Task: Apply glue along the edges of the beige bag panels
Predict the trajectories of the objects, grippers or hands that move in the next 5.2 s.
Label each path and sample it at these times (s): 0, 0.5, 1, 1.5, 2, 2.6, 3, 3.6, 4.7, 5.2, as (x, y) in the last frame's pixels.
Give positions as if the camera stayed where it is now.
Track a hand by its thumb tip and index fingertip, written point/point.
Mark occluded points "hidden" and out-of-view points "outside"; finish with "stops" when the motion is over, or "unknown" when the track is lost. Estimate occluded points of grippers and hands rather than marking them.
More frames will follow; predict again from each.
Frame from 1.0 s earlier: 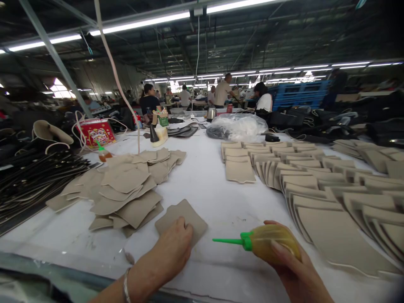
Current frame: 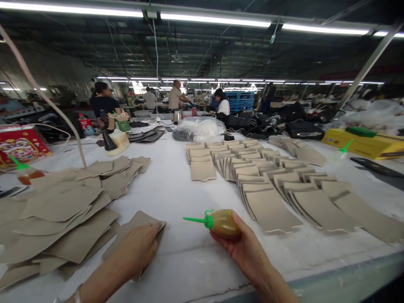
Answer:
glue squeeze bottle with green nozzle: (222, 223) (205, 226) (190, 225) (195, 225) (197, 228) (197, 234) (192, 249) (192, 256) (195, 247) (202, 227)
beige bag panel: (136, 241) (143, 248) (137, 249) (138, 250) stops
left hand: (148, 241)/(160, 235) (153, 243)/(170, 229) (154, 244)/(164, 243) (156, 246)/(166, 242) (155, 244)/(168, 241) (155, 243)/(171, 235) (156, 241)/(171, 231) stops
right hand: (230, 212)/(223, 214) (201, 226)/(210, 206) (184, 229)/(190, 208) (187, 229)/(194, 209) (191, 228)/(199, 209) (190, 234)/(198, 215) (189, 245)/(196, 224) (188, 257)/(195, 231) (191, 251)/(197, 227) (196, 233)/(203, 213)

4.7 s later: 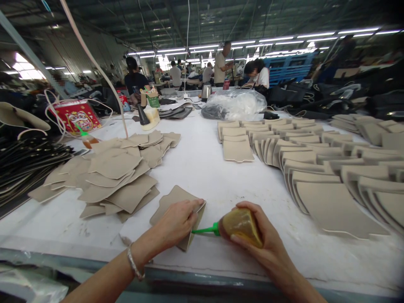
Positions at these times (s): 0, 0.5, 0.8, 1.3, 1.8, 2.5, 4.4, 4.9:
glue squeeze bottle with green nozzle: (238, 227) (246, 209) (245, 212) (245, 209) (239, 230) (239, 242) hidden hidden
beige bag panel: (178, 215) (178, 215) (177, 215) (177, 216) (178, 217) (177, 217) (239, 152) (239, 152)
left hand: (194, 212)/(204, 203) (194, 213)/(205, 204) (194, 212)/(206, 204) (193, 213)/(205, 204) (193, 212)/(204, 202) (192, 212)/(203, 201) (245, 168)/(246, 166) (140, 173)/(142, 170)
right hand: (234, 230)/(239, 208) (239, 214)/(247, 195) (239, 214)/(247, 195) (238, 213)/(247, 195) (234, 234)/(242, 214) (236, 240)/(243, 220) unknown

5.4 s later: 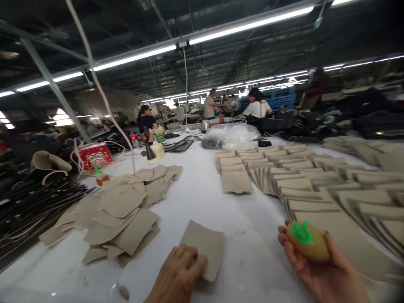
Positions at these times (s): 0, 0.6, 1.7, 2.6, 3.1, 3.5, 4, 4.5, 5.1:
glue squeeze bottle with green nozzle: (308, 241) (306, 240) (287, 249) (243, 242) (246, 243) (251, 240) (251, 246) (251, 248) (249, 263)
beige bag panel: (202, 248) (197, 245) (188, 245) (185, 245) (186, 246) stops
left hand: (189, 264)/(203, 255) (210, 273)/(220, 245) (199, 247)/(207, 242) (198, 254)/(214, 240) (200, 254)/(214, 240) (200, 253)/(213, 241) (200, 253)/(212, 241) (200, 255)/(210, 242) (203, 257)/(209, 243)
right hand: (314, 236)/(298, 227) (318, 234)/(303, 227) (293, 244)/(281, 229) (235, 245)/(241, 222) (238, 243)/(245, 223) (242, 241)/(250, 223) (243, 244)/(250, 226) (244, 251)/(250, 233) (242, 271)/(247, 246)

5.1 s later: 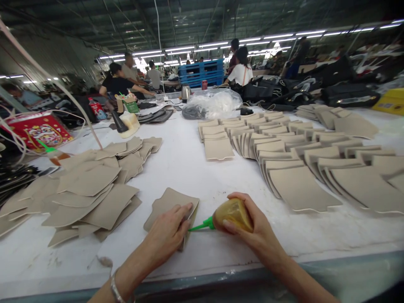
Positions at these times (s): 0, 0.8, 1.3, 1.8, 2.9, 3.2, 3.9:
glue squeeze bottle with green nozzle: (231, 217) (228, 219) (235, 206) (235, 203) (229, 228) stops
right hand: (224, 225)/(229, 203) (224, 217)/(229, 198) (229, 210)/(234, 192) (227, 206)/(235, 189) (225, 228)/(229, 207) (225, 229)/(230, 208) (229, 225)/(232, 208)

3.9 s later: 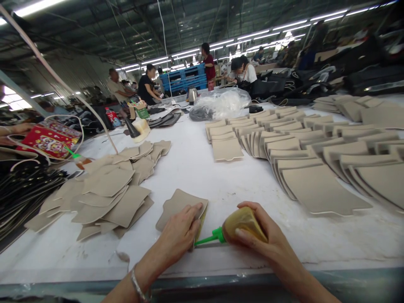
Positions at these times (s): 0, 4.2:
beige bag panel: (182, 215) (233, 157)
beige bag panel: (129, 206) (139, 222)
left hand: (196, 219)/(203, 205) (145, 206)/(144, 205)

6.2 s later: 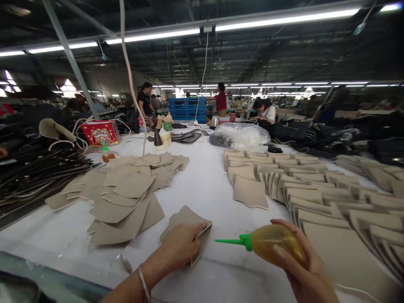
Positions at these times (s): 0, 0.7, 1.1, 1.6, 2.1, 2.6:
glue squeeze bottle with green nozzle: (275, 247) (239, 230) (242, 231) (245, 227) (243, 234) (242, 242)
right hand: (275, 238)/(274, 222) (233, 231)/(241, 212) (235, 227)/(244, 211) (238, 225)/(247, 211) (238, 231)/(245, 218) (237, 244)/(244, 227)

